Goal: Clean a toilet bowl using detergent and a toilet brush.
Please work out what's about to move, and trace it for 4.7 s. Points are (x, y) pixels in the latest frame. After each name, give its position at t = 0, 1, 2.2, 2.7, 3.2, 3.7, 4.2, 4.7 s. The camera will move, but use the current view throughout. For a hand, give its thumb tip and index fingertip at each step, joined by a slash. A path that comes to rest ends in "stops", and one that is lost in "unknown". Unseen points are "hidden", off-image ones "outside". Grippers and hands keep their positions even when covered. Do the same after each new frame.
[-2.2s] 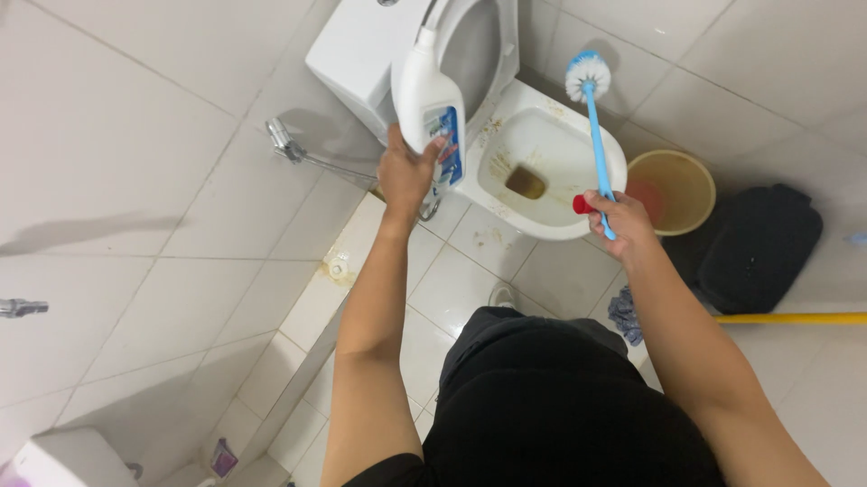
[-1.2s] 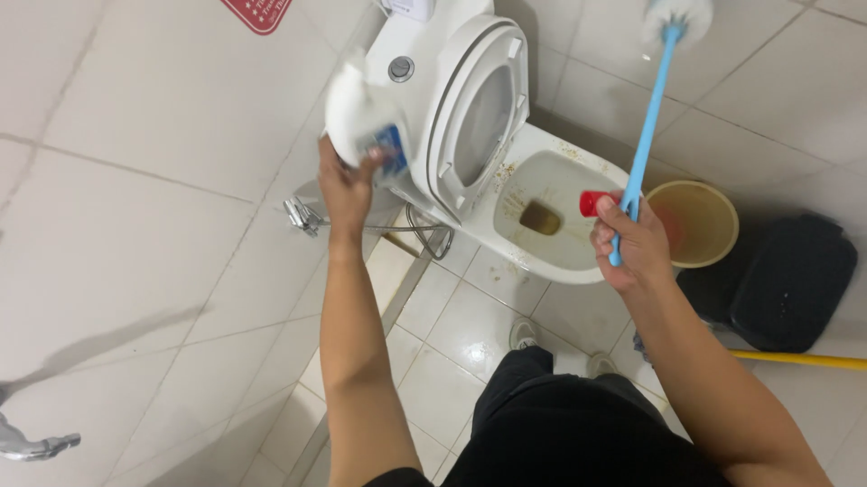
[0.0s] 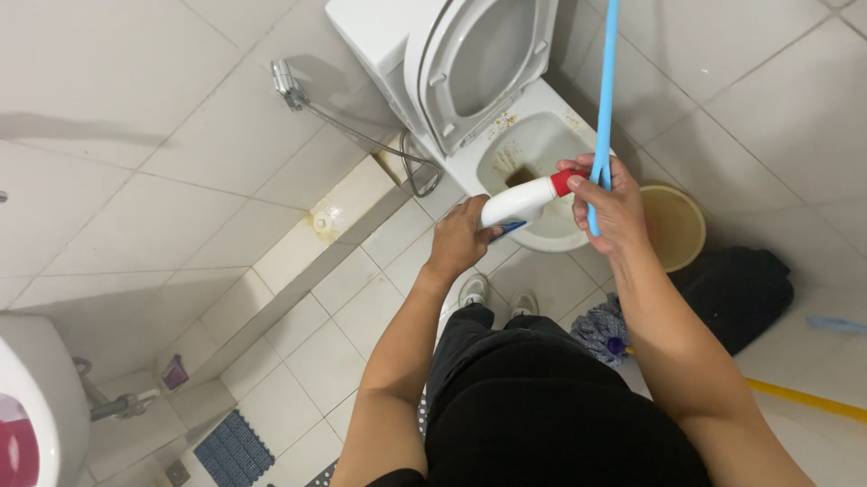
white detergent bottle: (515, 207) (523, 212) (519, 209) (344, 46) outside (349, 17) hidden hidden
red bottle cap: (565, 181) (571, 188) (567, 183) outside hidden hidden hidden hidden
blue toilet brush with round white head: (606, 108) (618, 110) (613, 110) (588, 143) (568, 147) (524, 131) (442, 233) (374, 279)
left hand: (500, 230)/(489, 202) (509, 238)/(495, 209) (504, 234)/(491, 205) (369, 73)/(327, 56) outside (409, 150)/(395, 141) (342, 260)/(325, 251) (95, 452)/(46, 466)
right hand: (574, 179)/(584, 161) (582, 182)/(596, 166) (565, 189)/(580, 171) (573, 188)/(573, 191) (563, 198)/(561, 205) (497, 185)/(497, 184) (410, 282)/(414, 281) (351, 331)/(354, 325)

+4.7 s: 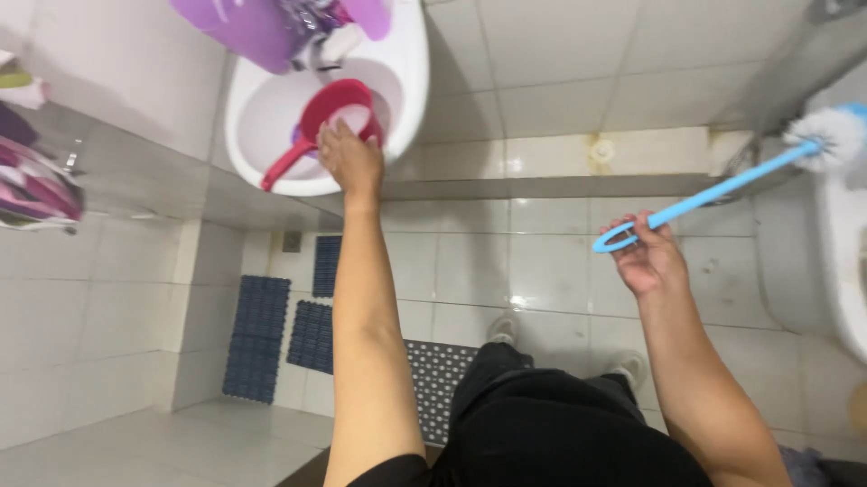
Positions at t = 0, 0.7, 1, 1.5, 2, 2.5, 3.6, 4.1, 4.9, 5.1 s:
blue toilet brush with round white head: (725, 187) (683, 170) (690, 162) (696, 177) (677, 152) (691, 196) (700, 212) (643, 182) (582, 155) (582, 158)
red water dipper: (336, 116) (347, 120) (332, 108) (316, 178) stops
white soap bar: (339, 45) (339, 45) (339, 45) (328, 98) hidden hidden (346, 167) (338, 176) (365, 184) (364, 187)
chrome faucet lever: (309, 23) (309, 23) (309, 23) (309, 23) (309, 23) (264, 47) (295, 94) stops
left hand: (373, 131)/(342, 111) (368, 161)/(366, 171) (361, 155)/(331, 147) (348, 123)/(343, 97) (321, 149)/(313, 145) (336, 83)/(335, 82) (358, 159)/(350, 159) (364, 187)/(352, 174) (391, 179)/(389, 178) (392, 191)/(380, 173)
right hand: (637, 213)/(643, 210) (611, 198)/(615, 199) (636, 179)/(643, 178) (640, 202)/(646, 200) (636, 165)/(640, 164) (666, 192)/(667, 194) (675, 206)/(677, 209) (574, 200)/(580, 199) (491, 188)/(498, 187) (490, 183)/(495, 184)

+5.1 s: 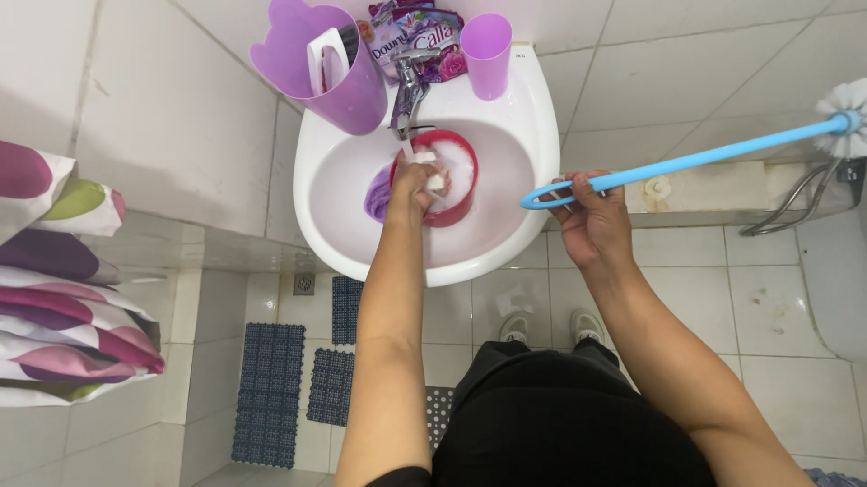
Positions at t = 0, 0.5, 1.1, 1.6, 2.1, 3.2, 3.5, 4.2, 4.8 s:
blue toilet brush with round white head: (711, 156) (710, 153) (706, 171) (722, 175) (761, 204) outside outside outside outside
red water dipper: (442, 179) (442, 179) (442, 179) (442, 179) (415, 182) outside outside outside outside
white soap bar: (431, 173) (446, 152) (446, 121) (447, 81) (447, 81) (447, 81) (447, 81) hidden hidden
chrome faucet lever: (410, 65) (410, 65) (410, 65) (369, 68) outside outside outside hidden hidden
left hand: (436, 169)/(421, 147) (457, 165)/(448, 141) (467, 118)/(440, 78) (384, 85)/(387, 74) (407, 204)/(419, 215) (543, 157)/(540, 168) (752, 226)/(735, 225) outside outside
right hand: (581, 176)/(587, 178) (581, 181)/(584, 181) (585, 197)/(592, 193) (601, 191)/(606, 191) (639, 189)/(645, 187) (844, 355)/(854, 345) outside outside outside

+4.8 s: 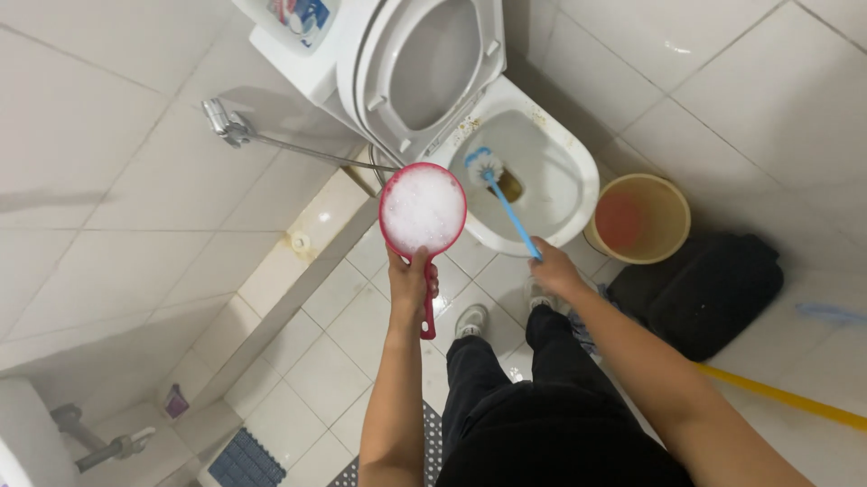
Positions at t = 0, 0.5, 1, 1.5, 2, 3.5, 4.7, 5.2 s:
blue toilet brush with round white head: (508, 207) (582, 223) (588, 243) (557, 236) (540, 193) (585, 191) stops
red water dipper: (423, 212) (486, 229) (525, 268) (501, 271) (497, 204) (646, 211) (720, 208) (723, 205)
left hand: (425, 248)/(408, 232) (467, 263)/(447, 244) (488, 285)/(470, 266) (464, 297)/(446, 279) (472, 255)/(458, 243) (555, 224)/(546, 202) (593, 219)/(584, 198) (599, 216)/(588, 195)
right hand: (530, 259)/(532, 234) (599, 282)/(598, 262) (601, 302)/(604, 277) (571, 287)/(572, 264) (566, 231)/(562, 224) outside outside outside

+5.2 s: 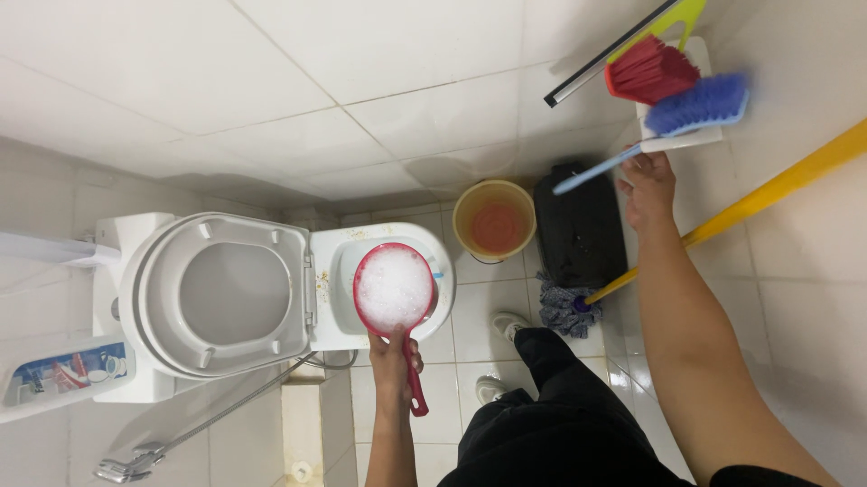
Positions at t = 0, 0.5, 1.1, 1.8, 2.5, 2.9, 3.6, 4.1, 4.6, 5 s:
long brush with dark blue bristles: (657, 138) (647, 135) (667, 125) (690, 117) (693, 95) (674, 108) (686, 71) (700, 50) (700, 59) (699, 47)
right hand: (625, 161)/(637, 148) (628, 153)/(637, 145) (605, 185)/(611, 176) (639, 174)/(646, 168) (635, 152)/(642, 147) (615, 195)/(621, 185) (620, 178)/(626, 176) (657, 138)/(670, 111) (664, 134)/(673, 113) (675, 133)/(688, 123)

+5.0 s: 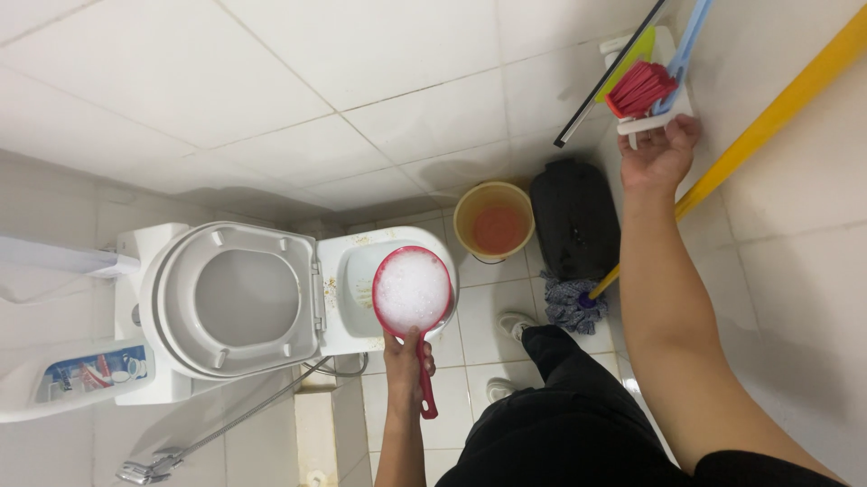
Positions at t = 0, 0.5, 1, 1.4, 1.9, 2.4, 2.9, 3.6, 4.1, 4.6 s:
red water dipper: (412, 294) (405, 298) (402, 299) (398, 307) (382, 333) (344, 413) (308, 452) (258, 392) (189, 381) (185, 429)
long brush with dark blue bristles: (688, 41) (691, 33) (751, 30) (769, 35) (678, 96) (384, 235) (336, 319) (308, 325) (307, 350) (287, 317)
white toilet seat: (245, 298) (245, 298) (245, 298) (245, 298) (245, 298) (245, 298) (245, 298) (245, 298) (239, 300) (247, 316)
left hand: (415, 327)/(406, 315) (409, 331)/(398, 318) (406, 334)/(397, 322) (403, 342)/(386, 326) (392, 370)/(379, 356) (358, 447)/(343, 435) (326, 479)/(312, 474) (265, 403)/(262, 403) (195, 392)/(194, 391) (193, 450)/(186, 442)
right hand: (670, 126)/(683, 115) (669, 98)/(677, 86) (671, 104)/(678, 92) (684, 97)/(699, 99) (700, 165)/(703, 148) (459, 285)/(468, 291) (387, 344)/(390, 335) (341, 340)/(345, 331) (311, 350)/(314, 352) (317, 339)/(316, 334)

